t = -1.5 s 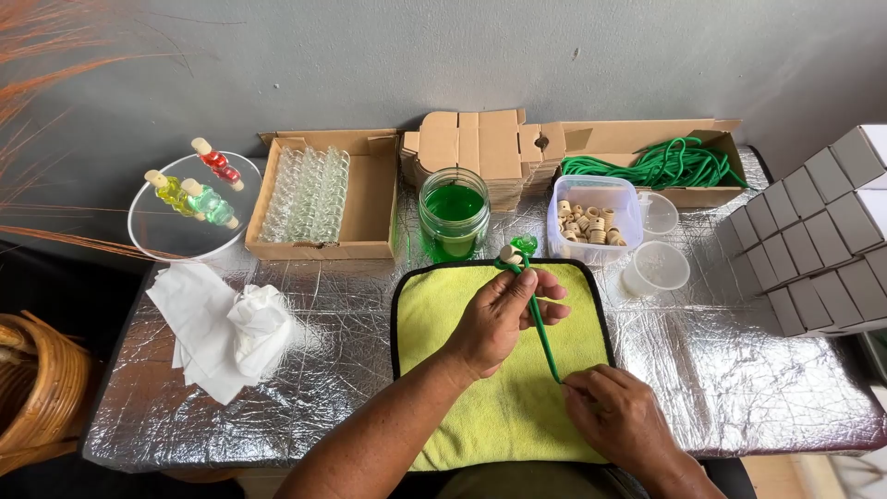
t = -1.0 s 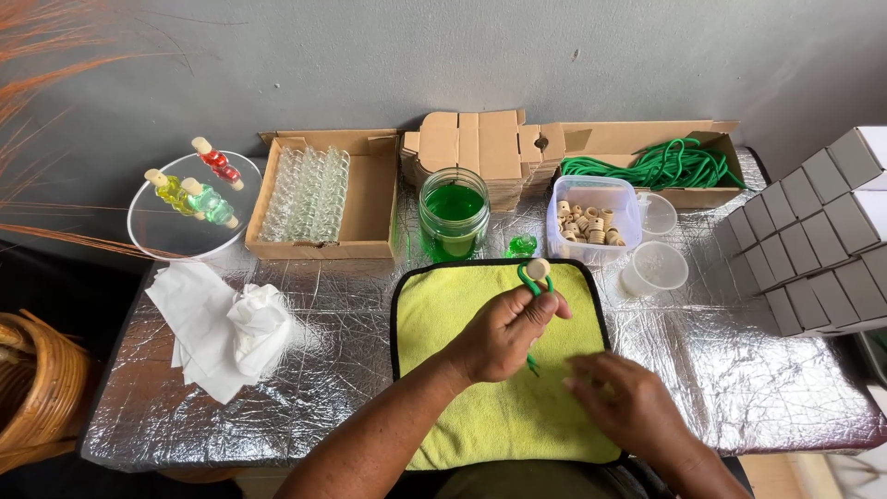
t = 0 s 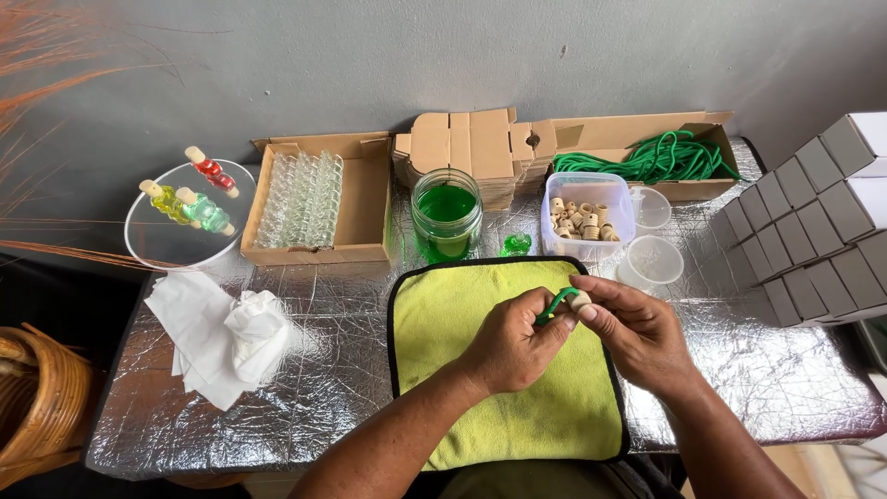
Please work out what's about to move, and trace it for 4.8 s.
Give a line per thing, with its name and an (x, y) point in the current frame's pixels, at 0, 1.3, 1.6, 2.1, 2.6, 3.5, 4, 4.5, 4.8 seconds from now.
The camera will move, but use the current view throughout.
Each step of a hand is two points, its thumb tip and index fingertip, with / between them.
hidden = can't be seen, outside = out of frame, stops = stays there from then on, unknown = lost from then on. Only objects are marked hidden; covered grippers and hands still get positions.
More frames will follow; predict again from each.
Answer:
green cord with wooden cap: (563, 297) (568, 281) (520, 311) (508, 305) (534, 313) (533, 308) stops
left hand: (567, 319)/(566, 326) (570, 297)/(580, 316) (508, 272)/(536, 280) (476, 295)/(478, 293) (553, 321)/(553, 309) (549, 311)/(540, 315) stops
right hand: (577, 311)/(571, 277) (587, 277)/(572, 249) (544, 352)/(529, 307) (567, 336)/(556, 317) (556, 311)/(547, 305) (563, 236)/(556, 226) (562, 212)/(552, 211) (552, 224)/(548, 221) (554, 216)/(545, 212)

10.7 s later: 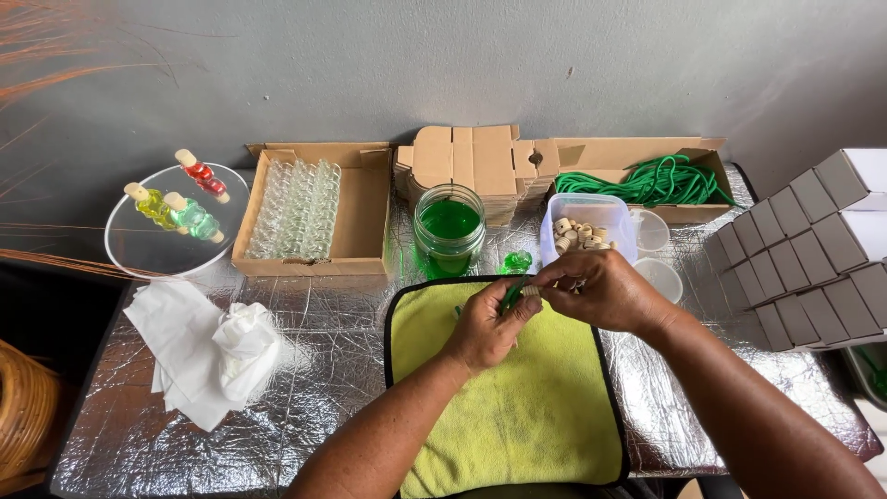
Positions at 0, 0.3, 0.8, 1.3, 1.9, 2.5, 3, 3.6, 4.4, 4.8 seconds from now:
green cord with wooden cap: (509, 297) (503, 294) (504, 293) (508, 303) (509, 298) (507, 315) (514, 321) (515, 330) (511, 330) (541, 291)
wooden bottle cap: (529, 288) (525, 284) (527, 287) (533, 295) (577, 243) hidden hidden hidden hidden hidden
left hand: (539, 299)/(540, 287) (531, 296)/(531, 281) (533, 301)/(528, 278) (545, 306)/(540, 275) (530, 301)/(527, 266) (511, 288)/(527, 270) (517, 288)/(526, 253) (518, 290)/(525, 268) (524, 285)/(533, 293) (563, 345)/(556, 333)
right hand: (543, 292)/(532, 284) (538, 284)/(527, 271) (576, 277)/(556, 272) (530, 292)/(523, 292) (576, 238)/(567, 219) (551, 305)/(533, 290) (526, 293)/(519, 286) (530, 282)/(525, 283) (528, 284)/(520, 282) (595, 261)/(580, 263)

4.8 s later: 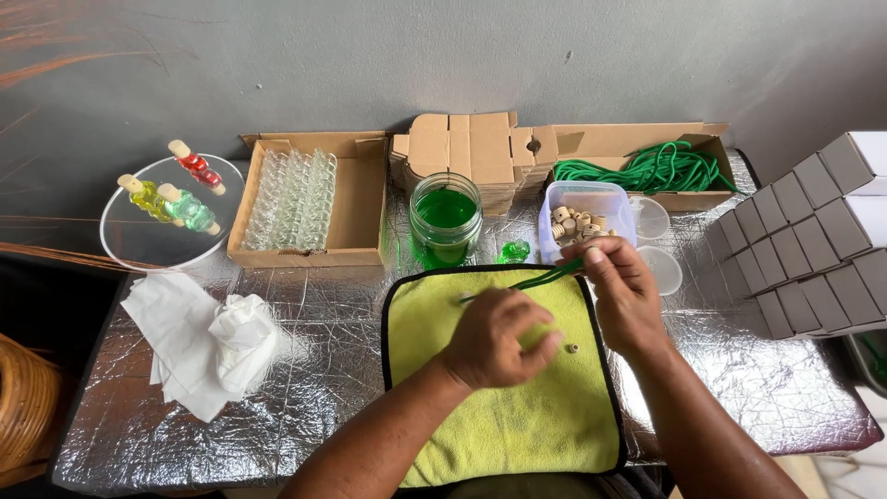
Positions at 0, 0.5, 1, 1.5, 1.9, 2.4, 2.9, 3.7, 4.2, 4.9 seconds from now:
green cord with wooden cap: (538, 280) (567, 304) (554, 315) (540, 313) (543, 313) (544, 312) (545, 314) (539, 317) (530, 278) (517, 274)
small wooden bead: (571, 348) (552, 314) (534, 283) (528, 279) (531, 281) (535, 282) (539, 290) (529, 291) hidden hidden
left hand: (559, 334)/(553, 322) (580, 357)/(575, 350) (526, 283)/(537, 280) (522, 278)/(532, 272) (527, 281)/(535, 273) (534, 286)/(536, 276) (541, 287)/(542, 286) (525, 283)/(523, 297) (485, 259)/(488, 271) (468, 250)/(475, 260)
right hand: (592, 250)/(578, 252) (625, 285)/(619, 277) (570, 299)/(567, 286) (537, 287)/(539, 280) (542, 288)/(543, 287) (543, 292)/(542, 282) (544, 300)/(543, 288) (536, 300)/(531, 287) (549, 279)/(542, 274) (534, 275)/(523, 277)

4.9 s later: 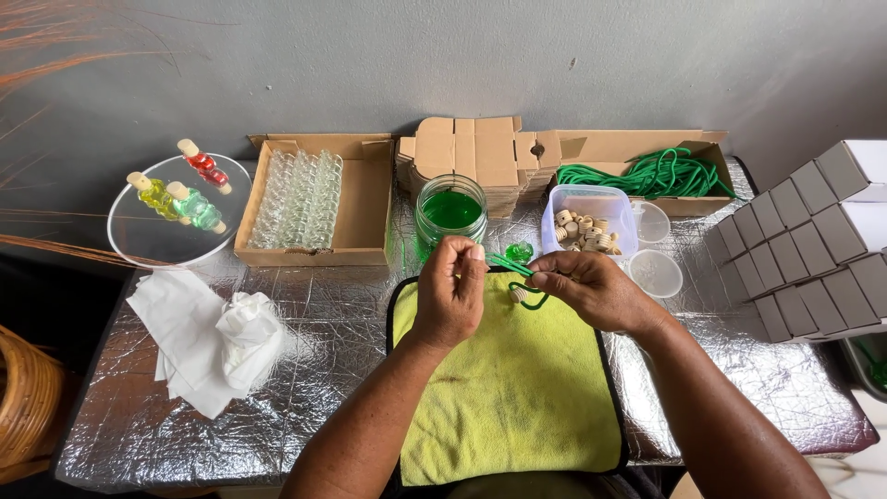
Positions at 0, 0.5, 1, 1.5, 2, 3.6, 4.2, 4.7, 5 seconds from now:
green cord with wooden cap: (521, 274) (511, 260) (505, 255) (503, 254) (504, 256) (543, 309) (583, 287) (587, 281) (584, 279)
left hand: (473, 250)/(480, 260) (447, 237)/(454, 246) (433, 229)/(441, 238) (423, 225)/(430, 232) (412, 221)/(421, 227) outside (588, 287)/(583, 293) (569, 277)/(570, 287) (566, 277)/(562, 289)
right hand: (537, 276)/(526, 278) (548, 269)/(536, 277) (552, 273)/(542, 283) (563, 274)/(551, 283) (578, 282)/(567, 291) (571, 318)/(559, 323) (589, 300)/(586, 276) (591, 297)/(591, 257) (591, 289)/(587, 256)

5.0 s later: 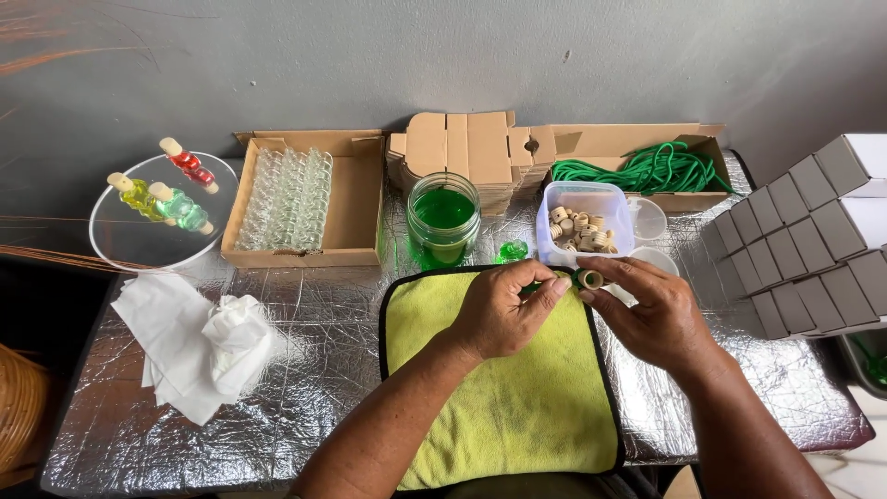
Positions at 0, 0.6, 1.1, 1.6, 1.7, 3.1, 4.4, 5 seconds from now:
green cord with wooden cap: (579, 279) (577, 274) (617, 294) (636, 286) (623, 299) (589, 239) (600, 237) (600, 239)
small glass bottle of green liquid: (513, 251) (513, 251) (513, 251) (513, 251) (513, 251) (538, 197) (551, 195) (547, 198)
left hand: (561, 278)/(557, 289) (569, 286)/(574, 300) (568, 352)/(556, 370) (536, 278)/(518, 235) (524, 274)/(511, 225) (558, 198)/(555, 192) (564, 212)/(566, 186) (568, 214)/(542, 202)
right hand: (587, 289)/(582, 256) (584, 281)/(574, 249) (673, 244)/(666, 219) (638, 251)/(632, 223) (619, 260)/(617, 234) (566, 180)/(559, 160) (569, 187)/(560, 169) (568, 190)/(560, 168)

